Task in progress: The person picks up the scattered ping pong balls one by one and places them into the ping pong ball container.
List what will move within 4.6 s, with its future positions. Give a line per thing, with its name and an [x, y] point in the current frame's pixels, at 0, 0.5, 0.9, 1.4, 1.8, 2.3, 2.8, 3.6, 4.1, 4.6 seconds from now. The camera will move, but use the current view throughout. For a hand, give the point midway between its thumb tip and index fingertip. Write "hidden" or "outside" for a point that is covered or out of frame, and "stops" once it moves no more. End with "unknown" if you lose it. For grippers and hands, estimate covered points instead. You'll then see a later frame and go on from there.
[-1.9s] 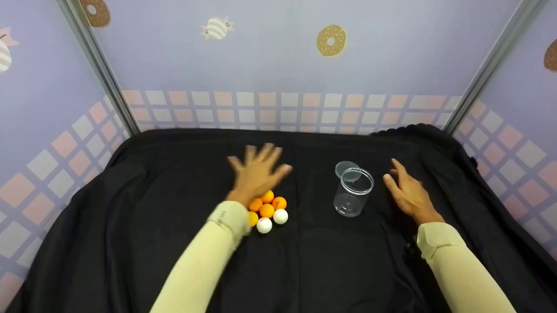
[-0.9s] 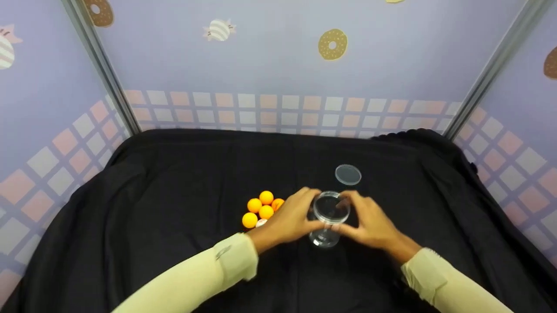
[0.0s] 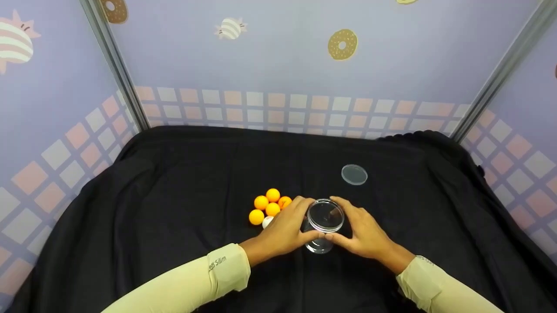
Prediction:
orange ping pong ball: [256, 217] [256, 217] [256, 217] [258, 218] [257, 221] [260, 211] [299, 199] [328, 210] stops
left hand: [319, 215] [305, 212] [272, 213] [261, 219] [261, 220] [263, 211] [303, 197] [331, 207] stops

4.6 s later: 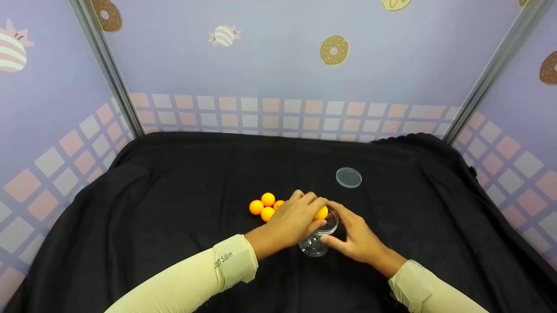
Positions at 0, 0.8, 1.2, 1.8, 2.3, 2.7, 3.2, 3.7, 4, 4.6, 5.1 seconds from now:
orange ping pong ball: [320, 212] [319, 214] [308, 239] stops
white ping pong ball: hidden hidden hidden hidden hidden [268, 234] [269, 235] [275, 225] [288, 209] [314, 208] [322, 210]
left hand: [324, 209] [324, 208] [324, 209] [306, 205] [279, 217] [270, 231] [271, 233] [277, 223] [290, 208] [317, 204] [324, 210]

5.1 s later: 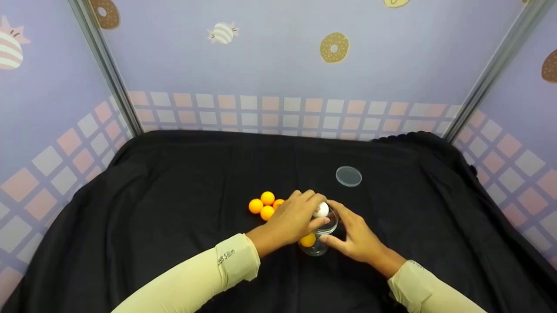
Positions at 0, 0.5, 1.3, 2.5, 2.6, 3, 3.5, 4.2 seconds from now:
white ping pong ball: [321, 210] [321, 210] [321, 209] [319, 228] stops
left hand: [324, 209] [323, 209] [324, 208] [323, 206] [323, 206] [322, 204] [308, 198] [268, 196]

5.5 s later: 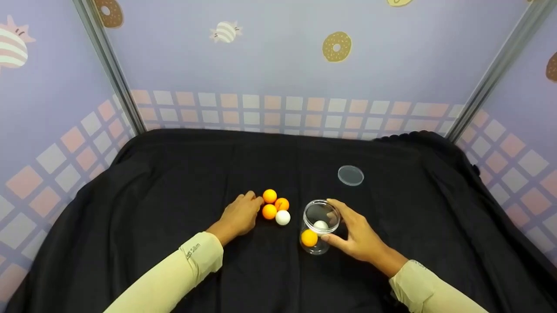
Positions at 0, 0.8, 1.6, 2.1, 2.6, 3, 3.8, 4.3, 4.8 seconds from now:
orange ping pong ball: [257, 205] [296, 203] [316, 208] [316, 208] [315, 207] [322, 237] stops
left hand: [257, 205] [298, 200] [321, 205] [320, 206] [320, 205] [319, 205] [319, 206] [309, 197] [289, 205]

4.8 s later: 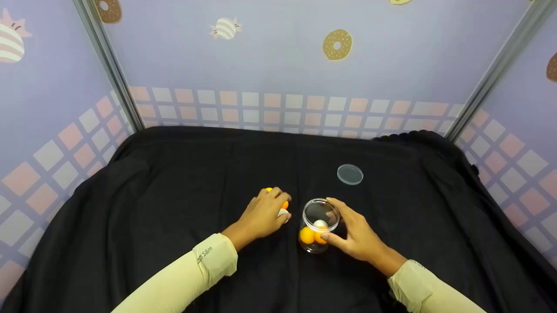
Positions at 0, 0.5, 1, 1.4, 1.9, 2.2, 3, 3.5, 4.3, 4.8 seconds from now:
orange ping pong ball: hidden hidden [266, 216] [264, 217] [265, 212] [275, 205] [309, 202] [316, 208] stops
left hand: [288, 203] [279, 211] [270, 217] [268, 216] [269, 212] [279, 203] [317, 200] [323, 206] stops

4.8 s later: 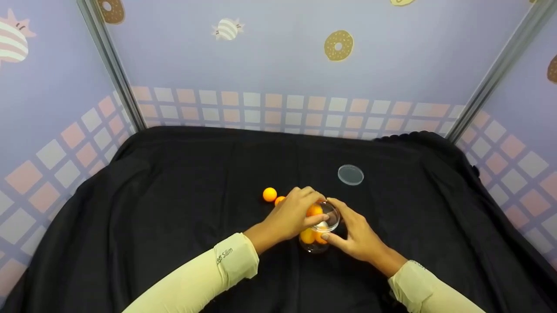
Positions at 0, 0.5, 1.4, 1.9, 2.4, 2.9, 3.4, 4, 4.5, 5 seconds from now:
white ping pong ball: [283, 216] [283, 216] [283, 216] [283, 216] [282, 221] [282, 222] [285, 211] [299, 195] [318, 206] [319, 207]
left hand: [323, 206] [323, 206] [304, 194] [291, 210] [283, 219] [283, 220] [288, 209] [304, 192] [322, 204] [322, 205]

